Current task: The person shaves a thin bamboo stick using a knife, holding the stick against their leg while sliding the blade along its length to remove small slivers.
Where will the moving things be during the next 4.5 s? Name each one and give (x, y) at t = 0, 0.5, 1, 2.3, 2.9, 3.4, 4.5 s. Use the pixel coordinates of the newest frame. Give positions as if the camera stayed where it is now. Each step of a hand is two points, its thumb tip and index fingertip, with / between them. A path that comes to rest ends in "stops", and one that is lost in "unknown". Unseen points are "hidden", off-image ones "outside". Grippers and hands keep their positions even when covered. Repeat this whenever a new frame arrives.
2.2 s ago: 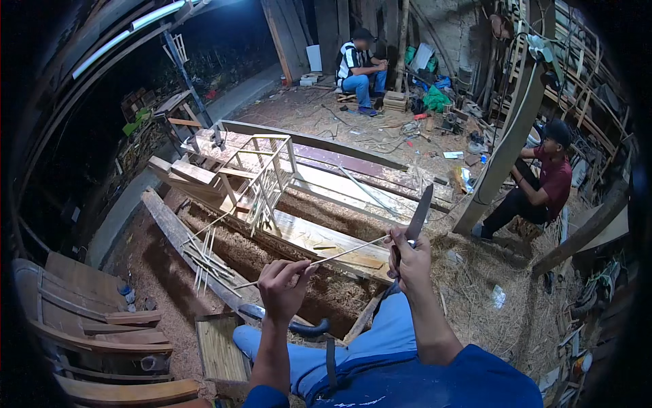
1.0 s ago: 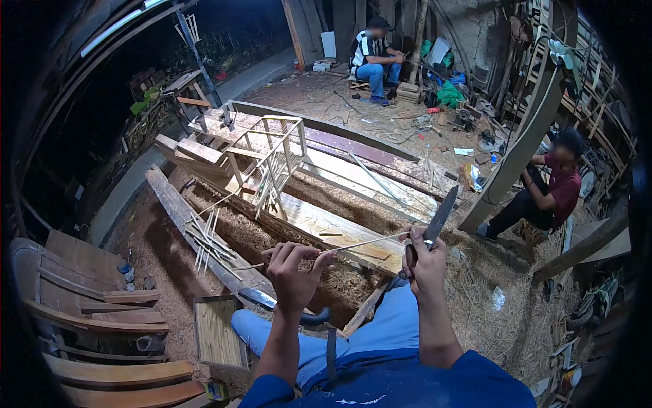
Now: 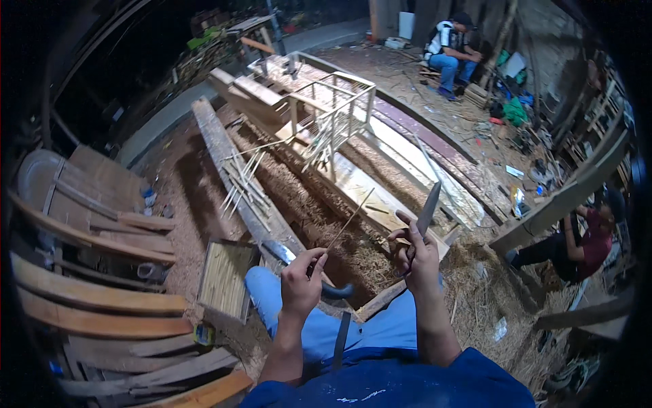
thin bamboo stick: (326, 251) (285, 314) (290, 331) (293, 336) (291, 333) (289, 335) (290, 341)
small pointed knife: (421, 231) (315, 288) (301, 320) (296, 311) (298, 315) (299, 319) (295, 321)
left hand: (325, 256)/(322, 250) (282, 306)/(279, 294) (287, 322)/(284, 318) (291, 328)/(287, 323) (290, 328)/(286, 323) (285, 326)/(282, 323) (288, 339)/(287, 334)
right hand: (415, 223)/(400, 215) (312, 289)/(306, 279) (301, 325)/(295, 316) (297, 315)/(292, 307) (299, 317)/(292, 309) (299, 324)/(293, 315) (299, 324)/(291, 317)

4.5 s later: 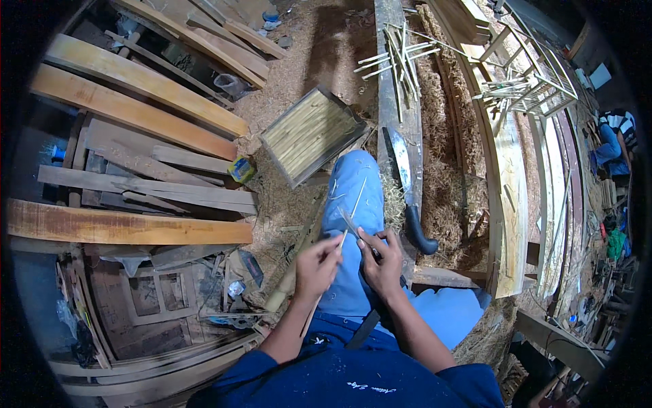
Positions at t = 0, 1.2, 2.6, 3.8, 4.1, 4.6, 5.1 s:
thin bamboo stick: (338, 253) (347, 241) (340, 242) (344, 234) (334, 252) (338, 240) (322, 275)
small pointed knife: (363, 238) (381, 248) (356, 246) (363, 228) (360, 225) (357, 236) (364, 228)
left hand: (340, 250)/(341, 242) (352, 232)/(351, 224) (340, 236)/(342, 231) (348, 226)/(348, 221) (334, 250)/(336, 243) (342, 227)/(344, 223) (322, 272)/(325, 264)
right hand: (363, 243)/(362, 229) (377, 256)/(383, 234) (356, 262)/(357, 240) (360, 240)/(361, 220) (359, 242)/(358, 221) (358, 248)/(357, 228) (363, 239)/(365, 219)

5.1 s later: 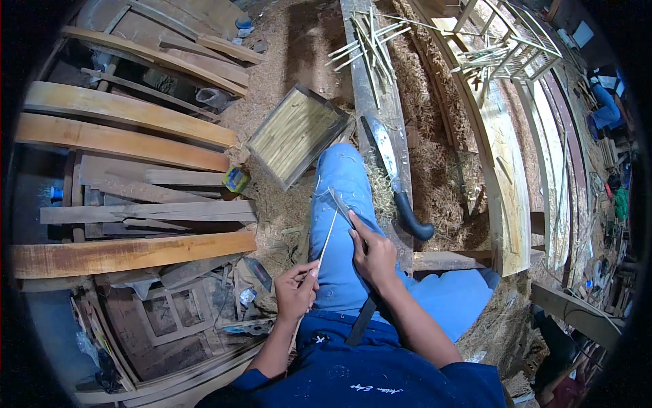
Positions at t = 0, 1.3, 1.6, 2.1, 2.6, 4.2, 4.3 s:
thin bamboo stick: (317, 275) (330, 244) (317, 271) (323, 234) (320, 252) (328, 248) (328, 249)
small pointed knife: (352, 222) (356, 227) (354, 214) (346, 224) (351, 214) (342, 247) (343, 248)
left hand: (317, 272)/(319, 264) (331, 236)/(335, 230) (321, 273)/(320, 263) (327, 232)/(326, 226) (323, 247)/(322, 241) (328, 250)/(331, 243) (328, 250)/(330, 243)
right hand: (353, 234)/(352, 214) (358, 237)/(356, 217) (357, 227)/(355, 209) (349, 238)/(347, 218) (351, 222)/(351, 202) (354, 255)/(346, 236) (354, 258)/(346, 238)

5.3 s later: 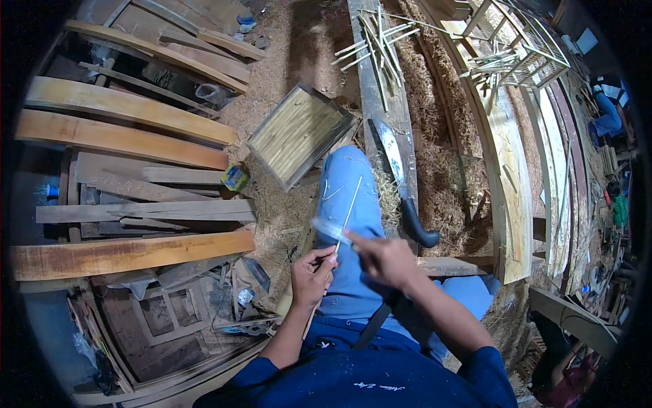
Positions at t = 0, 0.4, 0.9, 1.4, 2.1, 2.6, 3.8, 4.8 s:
small pointed knife: (351, 240) (352, 245) (361, 227) (366, 217) (366, 220) (363, 230) (370, 231) (394, 223)
right hand: (364, 254)/(351, 232) (362, 250)/(353, 233) (366, 245)/(358, 228) (369, 231)/(364, 213) (368, 245)/(360, 222) (368, 245)/(360, 222) (374, 254)/(361, 232) (395, 235)/(385, 214)

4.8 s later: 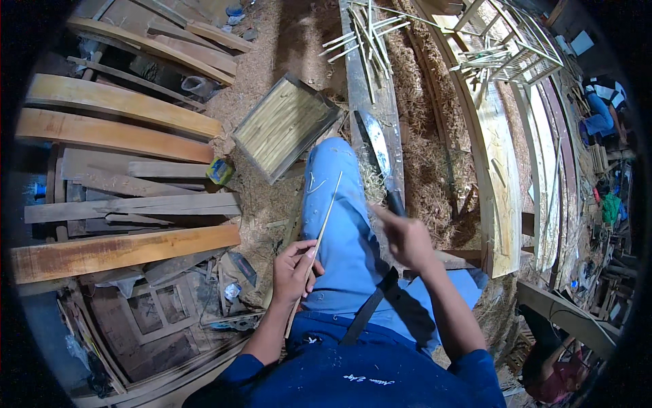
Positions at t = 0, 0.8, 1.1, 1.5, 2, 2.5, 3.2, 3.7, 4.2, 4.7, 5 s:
thin bamboo stick: (314, 255) (309, 274) (306, 274) (309, 273) (309, 275) (311, 272) (336, 274) (343, 277) (326, 239) stops
small pointed knife: (381, 215) (347, 245) (356, 235) (348, 241) (349, 246) (378, 208) (409, 202) (431, 202) (351, 257) (341, 260) (341, 259)
left hand: (312, 251)/(317, 246) (307, 275)/(311, 264) (305, 276)/(310, 265) (305, 275)/(310, 265) (307, 279)/(310, 267) (312, 276)/(314, 264) (335, 278)/(333, 263) (334, 282)/(337, 269) (326, 247)/(325, 235) (323, 242)/(327, 237) (322, 242)/(328, 240)
right hand: (382, 228)/(371, 207) (371, 260)/(349, 240) (368, 257)/(351, 231) (368, 259)/(349, 234) (367, 260)/(348, 237) (386, 222)/(379, 202) (387, 204)/(389, 218) (417, 201)/(401, 200) (351, 269)/(349, 240) (347, 273)/(341, 248) (344, 274)/(339, 249)

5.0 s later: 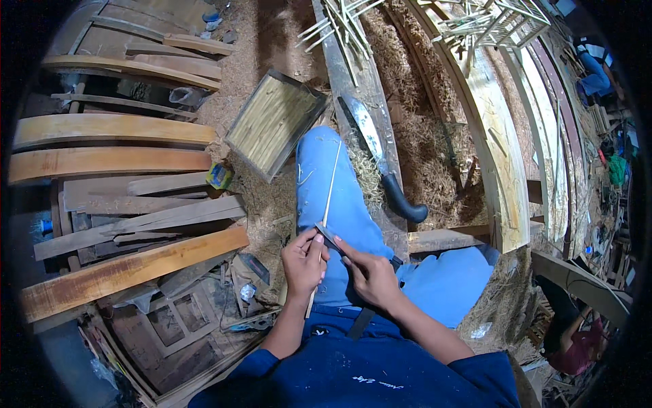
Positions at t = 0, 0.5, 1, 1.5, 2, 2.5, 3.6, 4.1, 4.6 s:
thin bamboo stick: (324, 228) (321, 234) (326, 239) (322, 225) (311, 265) (307, 257) (307, 276) (321, 234) (323, 240)
small pointed knife: (341, 251) (335, 251) (345, 225) (337, 235) (339, 231) (334, 242) (346, 232) (339, 242) (347, 239)
left hand: (320, 235)/(326, 233) (318, 247)/(322, 240) (326, 246)/(326, 234) (320, 230)/(325, 226) (307, 282)/(311, 268) (302, 272)/(307, 260) (301, 290)/(306, 277) (319, 239)/(320, 229) (320, 239)/(328, 237)
right hand: (346, 265)/(337, 241) (341, 265)/(332, 240) (347, 240)/(341, 216) (346, 250)/(335, 226) (344, 245)/(336, 220) (346, 251)/(334, 226) (351, 249)/(340, 223) (347, 256)/(337, 233) (352, 250)/(344, 226)

